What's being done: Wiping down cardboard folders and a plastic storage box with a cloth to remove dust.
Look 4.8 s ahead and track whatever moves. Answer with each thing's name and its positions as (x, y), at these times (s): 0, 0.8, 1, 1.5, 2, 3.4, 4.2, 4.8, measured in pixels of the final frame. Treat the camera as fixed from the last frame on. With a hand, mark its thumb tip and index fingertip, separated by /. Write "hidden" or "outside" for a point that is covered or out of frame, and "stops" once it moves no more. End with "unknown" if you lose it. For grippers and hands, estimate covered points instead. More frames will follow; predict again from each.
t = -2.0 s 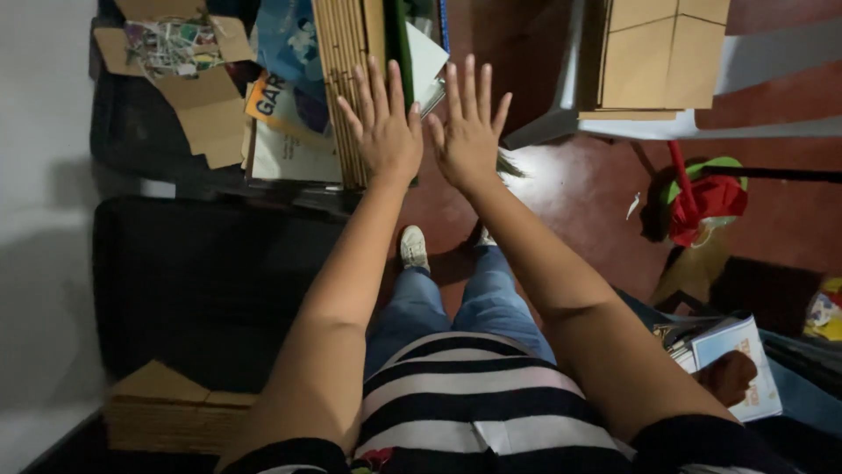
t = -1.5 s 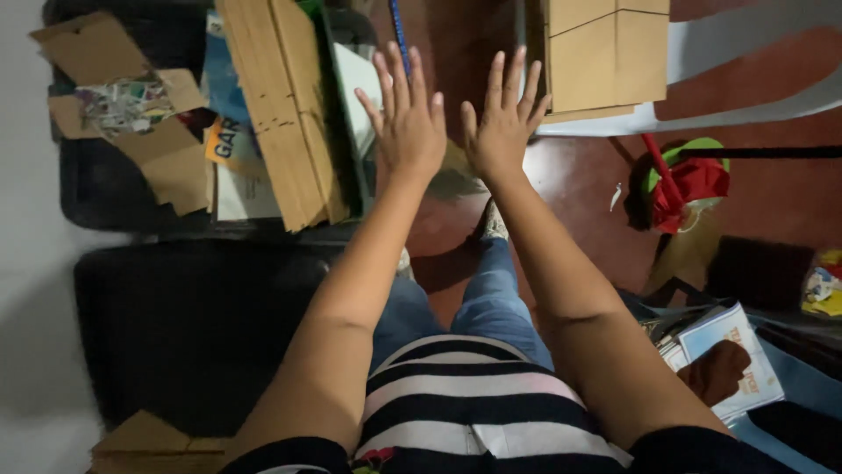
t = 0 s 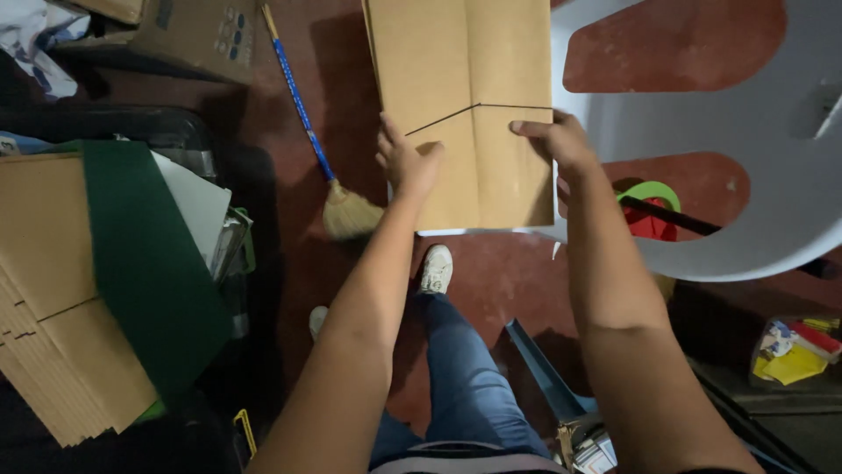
tied bundle of brown cardboard folders: (470, 105) (385, 165) (281, 214) (118, 301) (178, 233) (84, 282) (86, 272) (98, 265)
left hand: (439, 148)/(381, 115) (347, 175)/(300, 133) (247, 214)/(187, 174) (101, 307)/(89, 264) (183, 253)/(204, 256) (70, 298)/(38, 265) (5, 309)/(92, 277) (68, 286)/(96, 281)
right hand: (496, 131)/(512, 114) (426, 222)/(438, 198) (328, 281)/(331, 258) (111, 390)/(111, 349) (150, 260)/(158, 264) (66, 324)/(94, 313) (138, 302)/(130, 285) (94, 327)/(141, 260)

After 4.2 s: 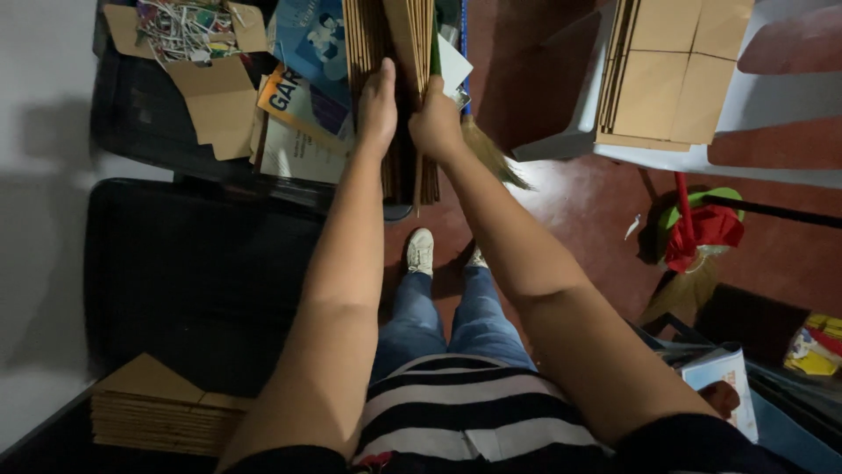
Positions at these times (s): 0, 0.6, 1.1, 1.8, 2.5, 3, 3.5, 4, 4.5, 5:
tied bundle of brown cardboard folders: (412, 68) (410, 70) (418, 65) (405, 67) (416, 84) (413, 77) (410, 88) stops
left hand: (386, 61)/(406, 77) (399, 73)/(402, 84) (394, 60)/(379, 31) (415, 77)/(374, 30) (431, 91)/(420, 46) (438, 88)/(409, 41) (445, 94)/(423, 52) (477, 68)/(447, 20) (675, 62)/outside (618, 86)/(603, 39)
right hand: (426, 113)/(427, 96) (386, 122)/(427, 84) (408, 118)/(429, 100) (392, 148)/(401, 129) (427, 139)/(431, 97) (415, 143)/(425, 110) (448, 132)/(453, 88) (521, 105)/(572, 58) (674, 99)/(747, 65) (691, 94)/(733, 72)

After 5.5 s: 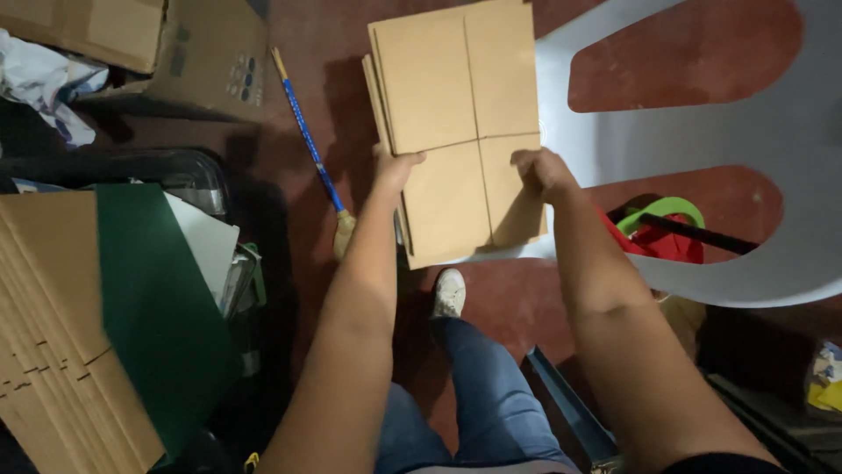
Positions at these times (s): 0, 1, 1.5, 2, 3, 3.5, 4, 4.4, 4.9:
tied bundle of brown cardboard folders: (463, 138) (529, 134) (405, 244) (181, 405) outside outside outside (15, 431) (76, 350)
left hand: (428, 154)/(391, 139) (454, 155)/(419, 115) (332, 180)/(307, 161) (141, 337)/(155, 307) (112, 370)/(117, 343) (144, 358)/(135, 329) (121, 370)/(110, 334) (157, 342)/(153, 307) (121, 334)/(128, 305)
right hand: (533, 186)/(523, 169) (549, 166)/(576, 127) (460, 289)/(476, 238) (248, 441)/(255, 392) (30, 470)/(5, 443) (26, 450)/outside (83, 395)/(53, 356) (92, 415)/(99, 388) (131, 359)/(145, 322)

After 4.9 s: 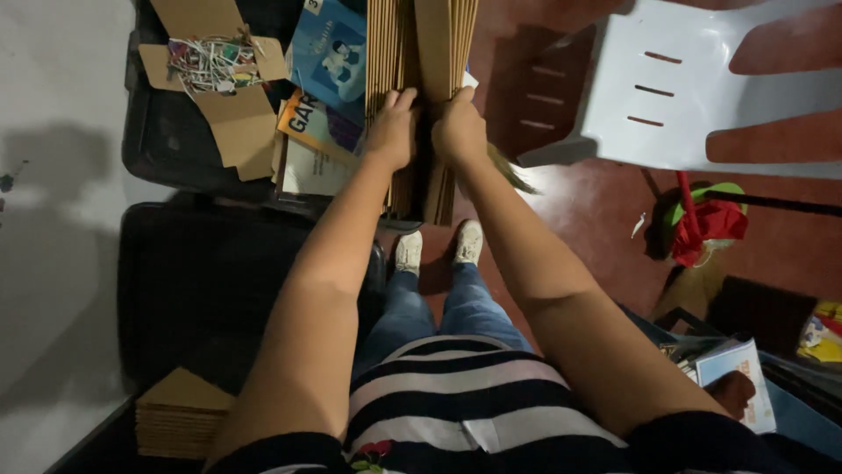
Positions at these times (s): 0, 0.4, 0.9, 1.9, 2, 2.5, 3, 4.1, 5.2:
tied bundle of brown cardboard folders: (445, 90) (452, 93) (453, 93) (437, 93) (438, 93) (429, 97) (438, 101) (437, 106) (447, 79)
left hand: (408, 116)/(418, 95) (426, 115)/(433, 69) (418, 106)/(419, 82) (452, 65)/outside (446, 59)/outside (438, 79)/(446, 21) (466, 78)/(452, 16) (439, 91)/(427, 48) (432, 52)/(433, 40)
right hand: (447, 124)/(464, 99) (452, 137)/(466, 122) (450, 135)/(466, 119) (417, 125)/(430, 116) (418, 123)/(429, 112) (411, 93)/(455, 63) (415, 108)/(465, 84) (421, 155)/(453, 115) (429, 69)/(446, 8)

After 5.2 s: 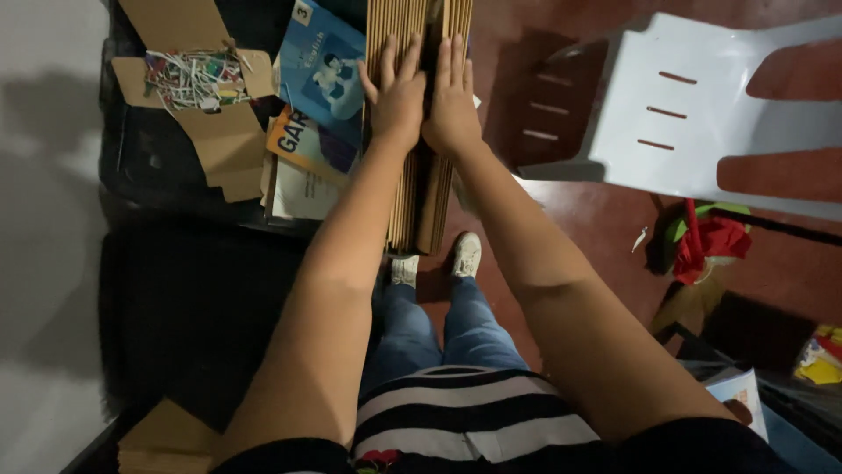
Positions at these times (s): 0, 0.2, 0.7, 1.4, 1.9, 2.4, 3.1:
tied bundle of brown cardboard folders: (379, 112) (381, 108) (382, 120) (381, 136) (378, 145) stops
tied bundle of brown cardboard folders: (408, 113) (406, 110) (409, 122) (409, 139) stops
tied bundle of brown cardboard folders: (447, 116) (442, 113) (445, 123) (443, 137) stops
left hand: (432, 88)/(434, 73) (420, 90)/(422, 97) (419, 107)/(431, 100) (429, 152)/(348, 121) (407, 166)/(353, 133) (412, 174)/(353, 150) (425, 184)/(415, 148)
right hand: (428, 104)/(448, 42) (424, 103)/(432, 35) (418, 111)/(447, 68) (431, 172)/(453, 143) (431, 174)/(454, 144) (431, 181)/(455, 154) (430, 183)/(453, 157)

